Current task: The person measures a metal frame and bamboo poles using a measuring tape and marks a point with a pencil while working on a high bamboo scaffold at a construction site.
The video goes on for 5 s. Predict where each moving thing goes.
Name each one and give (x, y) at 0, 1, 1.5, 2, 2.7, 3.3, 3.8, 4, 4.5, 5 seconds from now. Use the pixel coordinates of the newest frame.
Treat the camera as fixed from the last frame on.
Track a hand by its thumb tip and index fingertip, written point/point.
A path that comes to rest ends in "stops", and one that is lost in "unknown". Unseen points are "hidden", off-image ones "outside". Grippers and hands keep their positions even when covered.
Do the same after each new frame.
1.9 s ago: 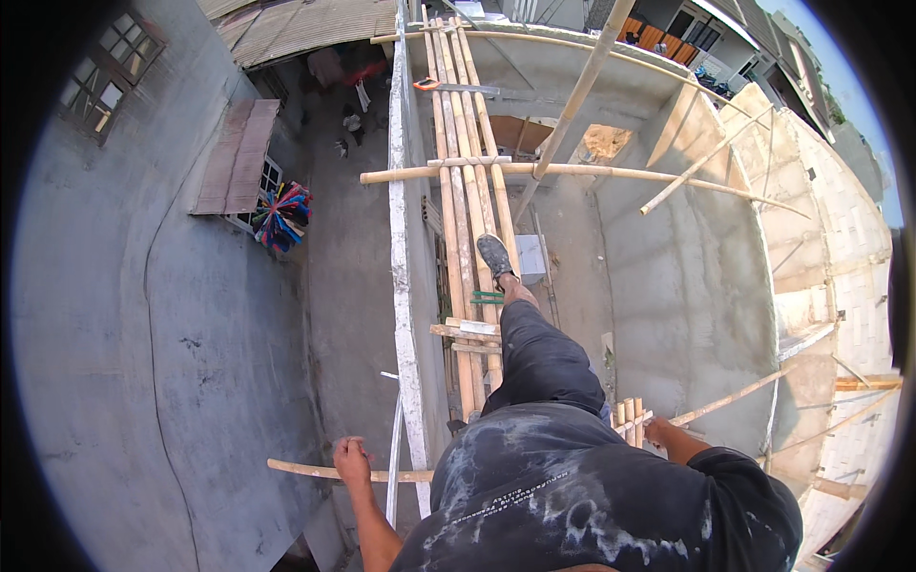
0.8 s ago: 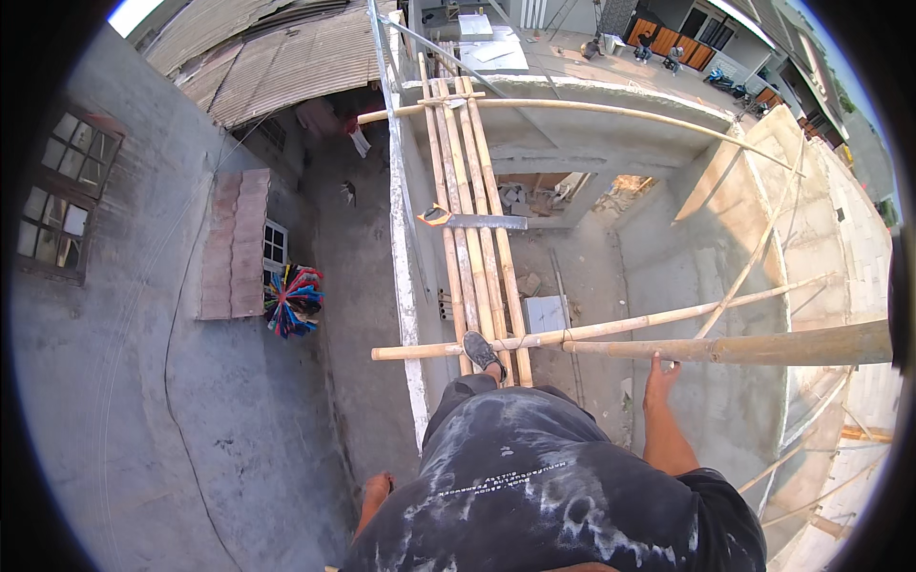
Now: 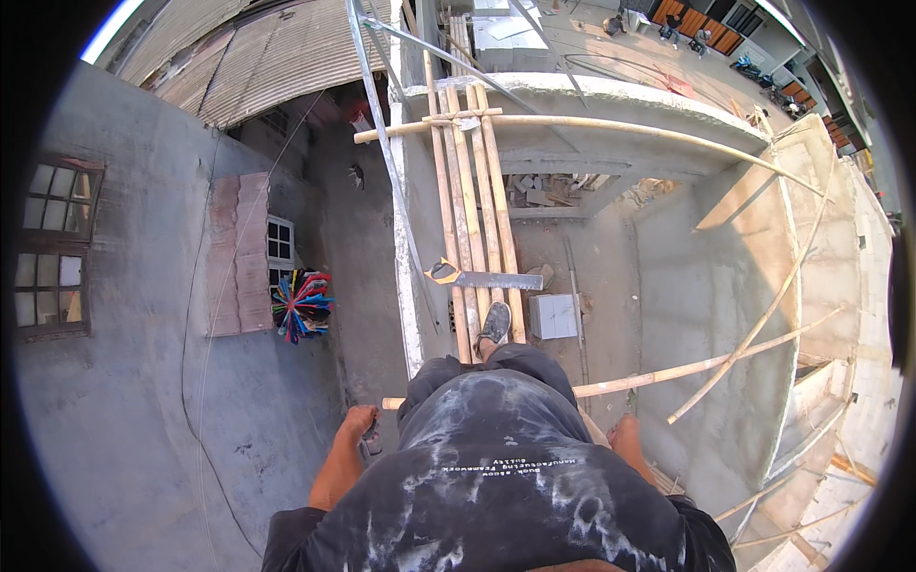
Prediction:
red tape measure with yellow blade: (369, 426) (365, 233) (371, 173) (379, 126) (373, 101) (440, 71) (400, 94) (384, 91) (377, 82) (355, 94)
left hand: (377, 409)/(380, 415) (373, 213)/(371, 220) (386, 162)/(382, 168) (388, 120)/(389, 122) (384, 97)/(387, 100) (439, 63)/(430, 74) (393, 98)/(386, 100) (372, 88)/(369, 91) (362, 80)/(357, 83) (340, 97)/(335, 101)
right hand: (627, 412)/(621, 414) (591, 147)/(589, 151) (566, 154)/(567, 157) (476, 76)/(485, 78) (486, 53)/(490, 53) (441, 71)/(439, 73) (421, 85)/(424, 87) (435, 84)/(437, 86) (426, 90)/(428, 93) (436, 91)/(437, 91)

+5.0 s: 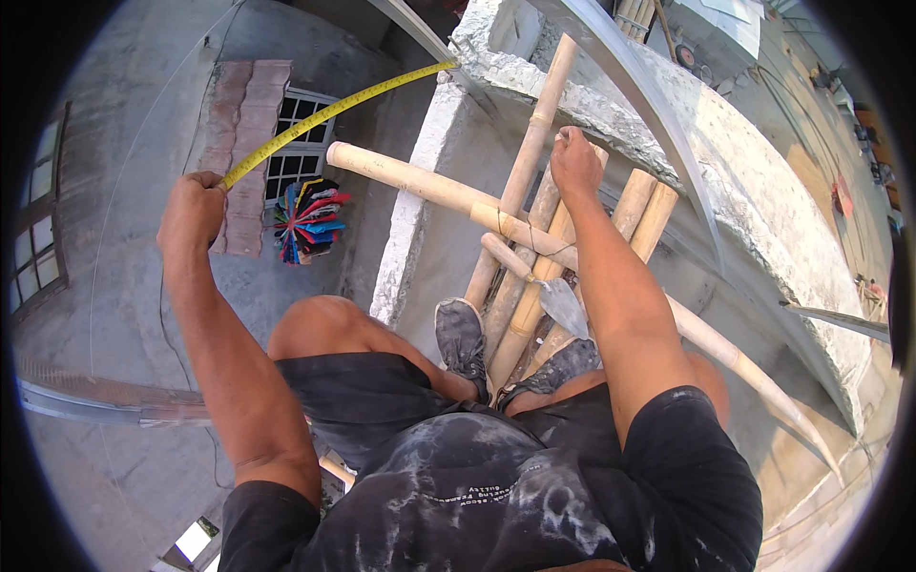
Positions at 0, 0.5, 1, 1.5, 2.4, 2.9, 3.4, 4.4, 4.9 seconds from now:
red tape measure with yellow blade: (286, 137) (300, 132) (347, 70) (362, 54) (397, 43) (391, 44) (399, 33) (383, 34) (384, 33)
left hand: (218, 188)/(217, 185) (236, 180)/(233, 182) (274, 60)/(275, 55) (296, 32)/(292, 33) (352, 6)/(343, 1) (342, 3)/outside outside (345, 2)/outside (351, 3)/outside
right hand: (559, 137)/(565, 133) (554, 136)/(558, 132) (558, 137)/(561, 129) (557, 135)/(560, 127) (559, 139)/(558, 138) (453, 113)/(455, 114) (431, 66)/(429, 78) (427, 61)/(427, 68) (428, 62)/(430, 68)

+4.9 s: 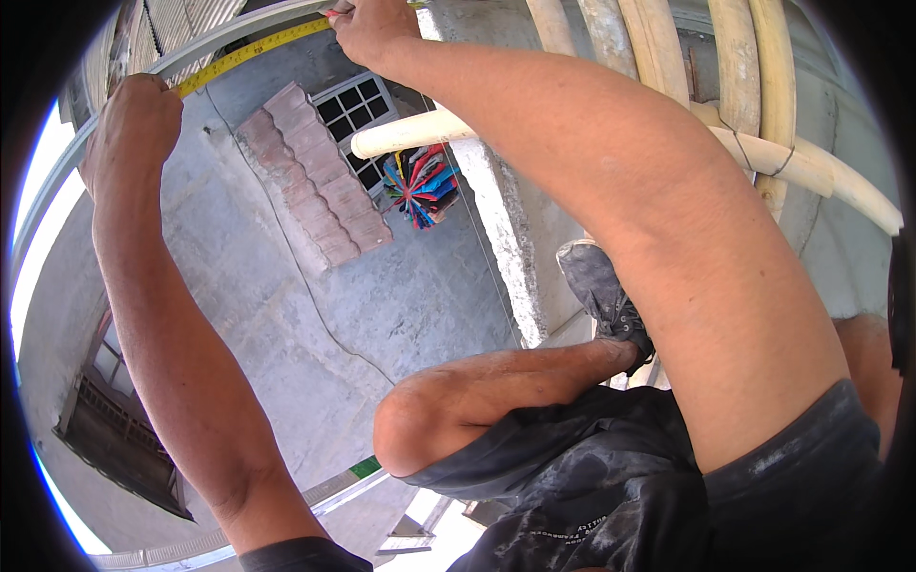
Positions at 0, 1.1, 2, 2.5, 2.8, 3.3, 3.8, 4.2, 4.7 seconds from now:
red tape measure with yellow blade: (236, 57) (234, 61) (238, 55) (237, 58) (234, 62) (235, 59) (234, 56) (260, 126) (365, 247)
left hand: (164, 94)/(158, 98) (163, 98)/(159, 100) (166, 91)/(159, 93) (163, 93)/(155, 96) (164, 96)/(157, 102) (165, 94)/(155, 98) (162, 96)/(157, 97) (194, 182)/(197, 182) (366, 213)/(378, 211)
right hand: (329, 18)/(341, 19) (333, 18)/(339, 22) (323, 15)/(316, 31) (326, 27)/(321, 41) (324, 30)/(324, 42) (324, 12)/(335, 23) (351, 20)/(342, 23) (440, 54)/(445, 64) (462, 76)/(471, 83)

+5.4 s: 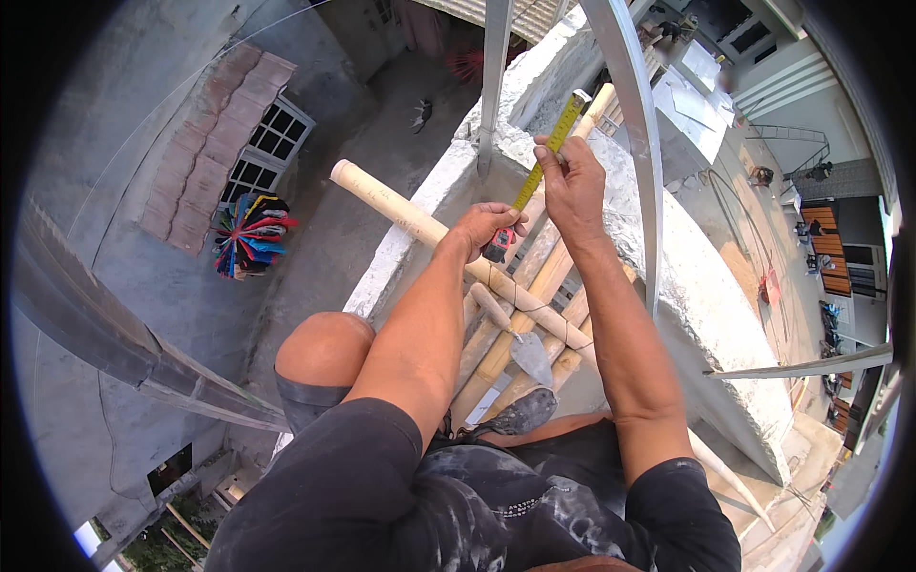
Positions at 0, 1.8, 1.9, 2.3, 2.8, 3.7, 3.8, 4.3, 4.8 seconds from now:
red tape measure with yellow blade: (501, 240) (482, 179) (484, 178) (479, 172) (491, 171) (485, 167) (489, 167) (495, 170) (497, 171)
left hand: (518, 212)/(523, 219) (489, 128)/(493, 134) (491, 127)/(494, 133) (491, 119)/(495, 127) stops
right hand: (542, 145)/(546, 143) (504, 17)/(519, 11) (508, 16)/(523, 11) (520, 9)/(533, 6) (520, 4)/(536, 10) (496, 6)/(520, 15) (496, 8)/(521, 15) outside outside

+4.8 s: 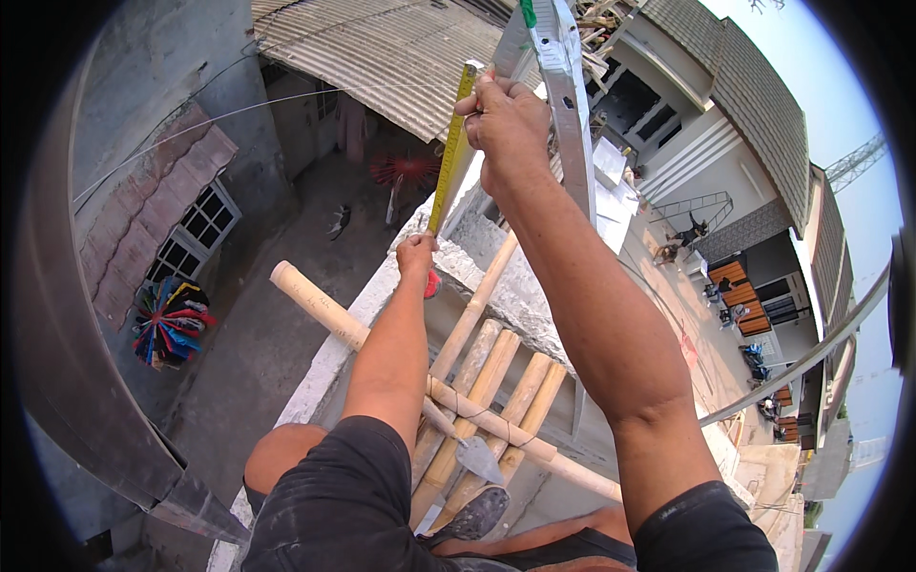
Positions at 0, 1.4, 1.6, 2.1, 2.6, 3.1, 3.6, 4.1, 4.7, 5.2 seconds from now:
short red pencil: hidden (498, 75) (496, 76) (494, 89) (501, 93) hidden hidden hidden hidden (534, 119)
right hand: (485, 73)/(472, 83) (502, 75)/(481, 77) (505, 77)/(481, 77) (497, 85)/(481, 89) (502, 92)/(503, 82) (516, 53)/(511, 50) (496, 39)/(509, 47) (486, 50)/(501, 57) (498, 41)/(500, 49) (559, 112)/(537, 112)

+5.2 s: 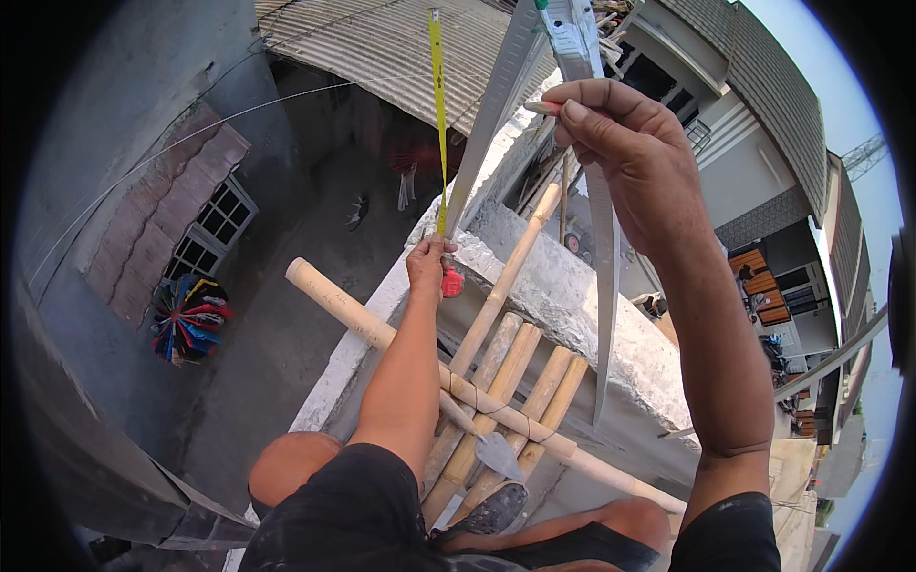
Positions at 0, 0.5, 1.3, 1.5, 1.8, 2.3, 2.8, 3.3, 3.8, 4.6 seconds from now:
red tape measure with yellow blade: (451, 282) (478, 357) (523, 476) (534, 482) (503, 488) (489, 420) (530, 407) (512, 368) (513, 359) (513, 359)
short red pencil: (547, 109) (555, 150) hidden hidden hidden hidden hidden hidden hidden (713, 422)
left hand: (441, 233)/(451, 243) (436, 303)/(451, 317) (507, 412)/(517, 429) (522, 414)/(527, 429) (500, 419)/(504, 432) (467, 364)/(473, 376) (484, 332)/(486, 349) (470, 336)/(455, 345) (452, 345)/(446, 351) (440, 328)/(441, 334)
right hand: (574, 101)/(549, 101) (584, 146)/(556, 140) (508, 283)/(509, 302) (522, 285)/(522, 299) (514, 296)/(510, 300) (478, 339)/(485, 351) (513, 410)/(518, 399) (506, 365)/(509, 365) (520, 334)/(526, 325) (678, 475)/(710, 440)

